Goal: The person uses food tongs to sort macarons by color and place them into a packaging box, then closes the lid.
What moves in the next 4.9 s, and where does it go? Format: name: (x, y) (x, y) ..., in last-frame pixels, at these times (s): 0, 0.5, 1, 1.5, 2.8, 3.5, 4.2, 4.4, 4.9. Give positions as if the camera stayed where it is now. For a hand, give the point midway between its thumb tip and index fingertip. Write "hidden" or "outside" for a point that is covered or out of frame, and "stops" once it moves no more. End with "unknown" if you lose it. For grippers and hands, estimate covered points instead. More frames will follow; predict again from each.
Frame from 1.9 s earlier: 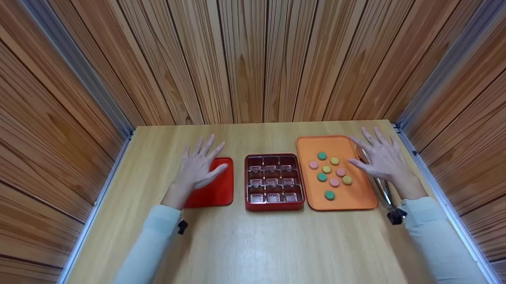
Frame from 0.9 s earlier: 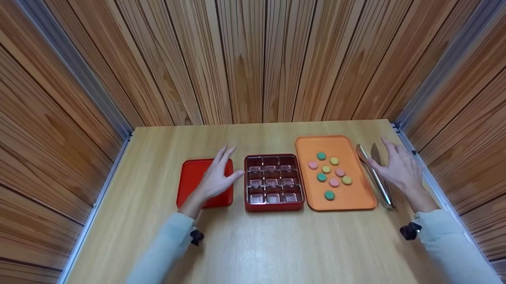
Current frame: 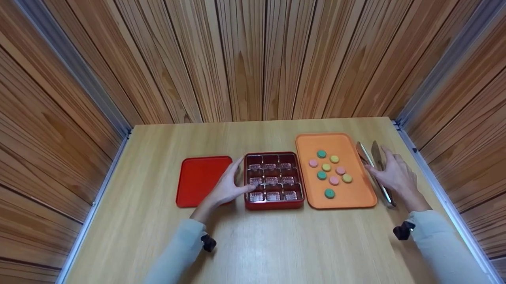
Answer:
metal food tongs: (375, 171) (375, 169) (375, 169) (375, 167) (384, 158) (372, 152) (351, 151) (349, 151) (343, 154)
left hand: (253, 171) (256, 179) (256, 183) stops
right hand: (377, 155) (380, 163) (382, 170) (380, 166) (389, 162) (378, 157) (361, 156) (357, 156) (352, 158)

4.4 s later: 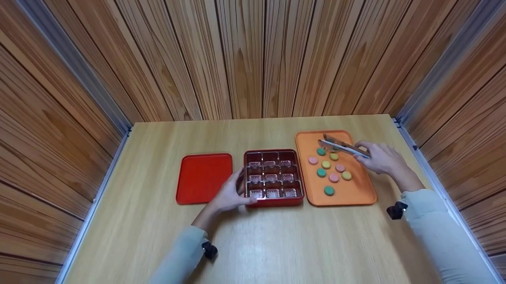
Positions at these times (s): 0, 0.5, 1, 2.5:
metal food tongs: (349, 148) (342, 151) (343, 151) (328, 139)
green macaron: (321, 151) (321, 151) (322, 150) (309, 138)
right hand: (357, 153) (352, 155) (351, 156) (339, 144)

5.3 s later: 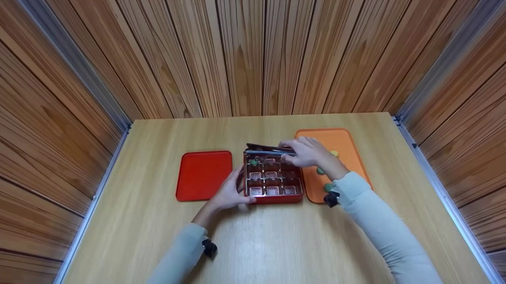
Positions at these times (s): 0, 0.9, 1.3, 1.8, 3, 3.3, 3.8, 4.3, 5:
metal food tongs: (274, 151) (305, 148) (321, 148) (336, 154) (341, 167) (341, 166) (344, 165) (347, 156) (328, 144)
green macaron: (320, 170) (320, 170) (320, 170) (320, 170) (320, 170) (322, 164) (323, 162) (326, 153) (307, 144)
right hand: (285, 152) (316, 151) (331, 153) (348, 159) (352, 171) (352, 171) (353, 169) (355, 161) (340, 150)

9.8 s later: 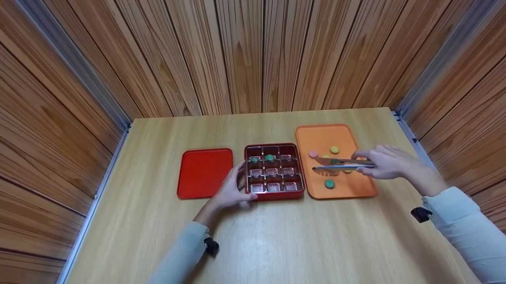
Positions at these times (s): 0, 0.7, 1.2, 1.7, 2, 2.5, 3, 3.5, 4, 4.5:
metal food tongs: (345, 164) (351, 176) (352, 174) (352, 174) (353, 171) (352, 158) (345, 151) (327, 144) (313, 142) (307, 145)
green macaron: (330, 184) (330, 184) (330, 179) (330, 179) (331, 176) (330, 162) (322, 152) (306, 147) (292, 146) (287, 147)
right hand: (357, 167) (361, 177) (361, 178) (362, 177) (363, 175) (363, 163) (355, 156) (339, 148) (326, 146) (319, 149)

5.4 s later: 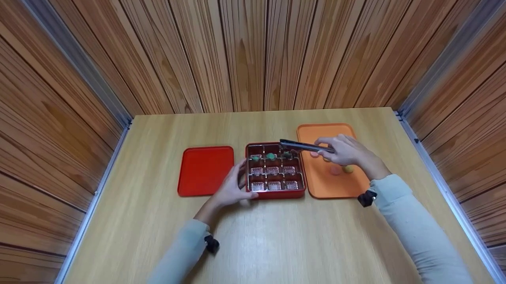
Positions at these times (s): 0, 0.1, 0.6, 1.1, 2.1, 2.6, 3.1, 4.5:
metal food tongs: (308, 147) (308, 147) (313, 142) (324, 141) (332, 148) (332, 150) (333, 152) (315, 144)
pink macaron: (314, 154) (314, 154) (314, 154) (314, 154) (314, 154) (314, 154) (315, 152) (294, 144)
right hand: (321, 152) (321, 152) (325, 148) (337, 147) (344, 154) (345, 157) (345, 159) (327, 149)

